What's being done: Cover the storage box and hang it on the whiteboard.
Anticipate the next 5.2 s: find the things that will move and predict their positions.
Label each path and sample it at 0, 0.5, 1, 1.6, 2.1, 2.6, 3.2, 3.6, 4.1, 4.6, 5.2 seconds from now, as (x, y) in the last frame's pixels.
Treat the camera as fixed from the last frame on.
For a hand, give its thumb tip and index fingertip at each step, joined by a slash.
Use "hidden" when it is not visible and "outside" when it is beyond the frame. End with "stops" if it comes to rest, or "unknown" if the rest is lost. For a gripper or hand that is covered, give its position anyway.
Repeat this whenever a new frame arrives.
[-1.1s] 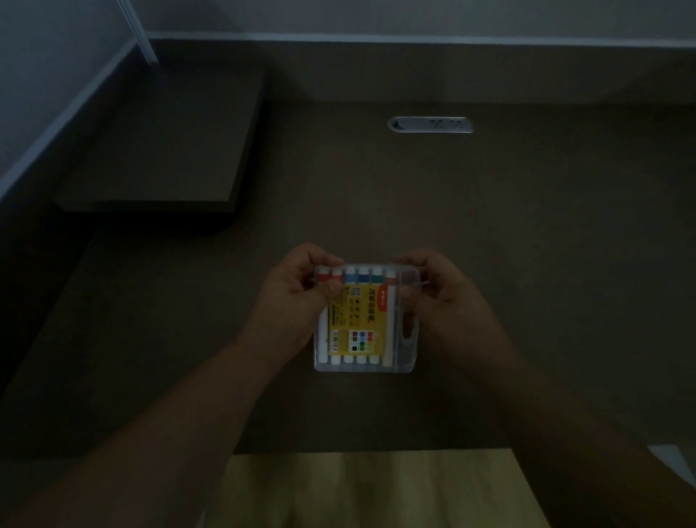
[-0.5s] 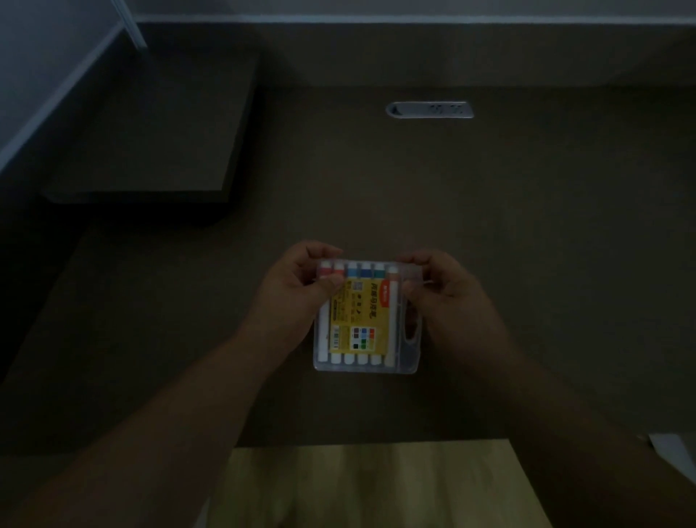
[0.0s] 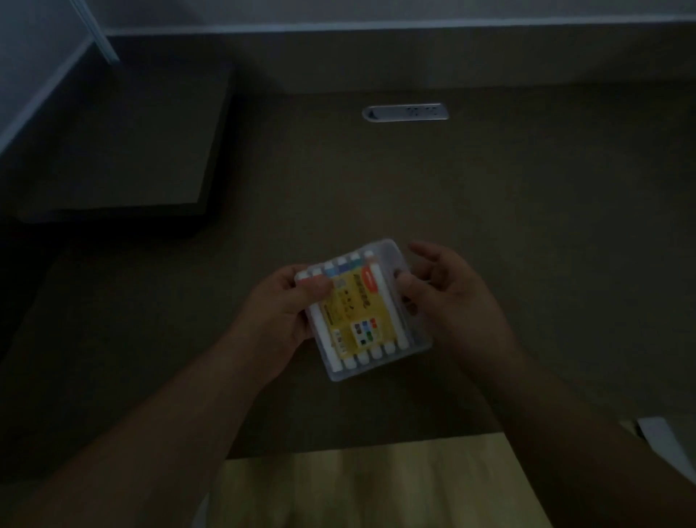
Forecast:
clear plastic marker box with yellow label: (362, 310) (376, 300) (384, 310) (400, 298) (515, 229) outside hidden hidden hidden hidden hidden
left hand: (326, 282)/(331, 270) (335, 302)/(339, 278) (345, 309)/(352, 297) (357, 301)/(360, 290) (441, 228)/(425, 225) outside/(688, 111) unknown
right hand: (403, 273)/(410, 240) (420, 305)/(415, 287) (434, 295)/(423, 278) (451, 296)/(437, 289) (633, 222)/(586, 231) outside unknown

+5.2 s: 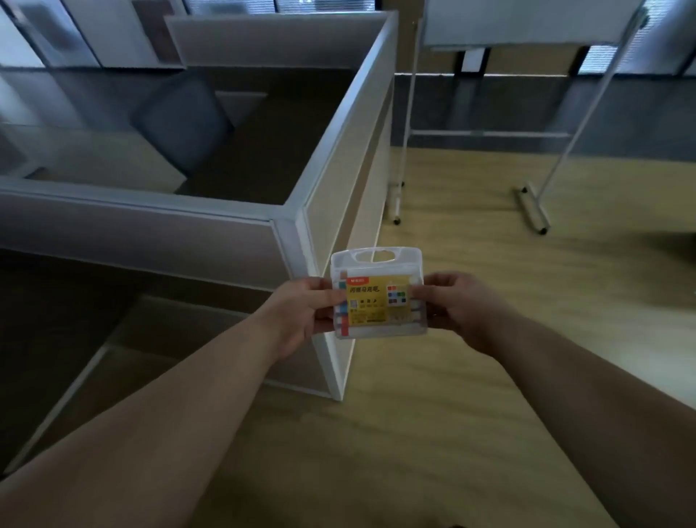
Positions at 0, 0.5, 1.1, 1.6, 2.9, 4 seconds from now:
clear plastic marker box with yellow label: (378, 293) (475, 205) (486, 114) (486, 68) (464, 22) (463, 26)
left hand: (344, 295)/(347, 293) (450, 207)/(445, 213) (467, 114)/(464, 122) (471, 65)/(469, 72) (453, 24)/(452, 25) (458, 21)/outside
right hand: (410, 292)/(410, 292) (502, 199)/(499, 203) (508, 109)/(505, 115) (504, 64)/(501, 69) (475, 20)/(475, 21) (472, 33)/(474, 35)

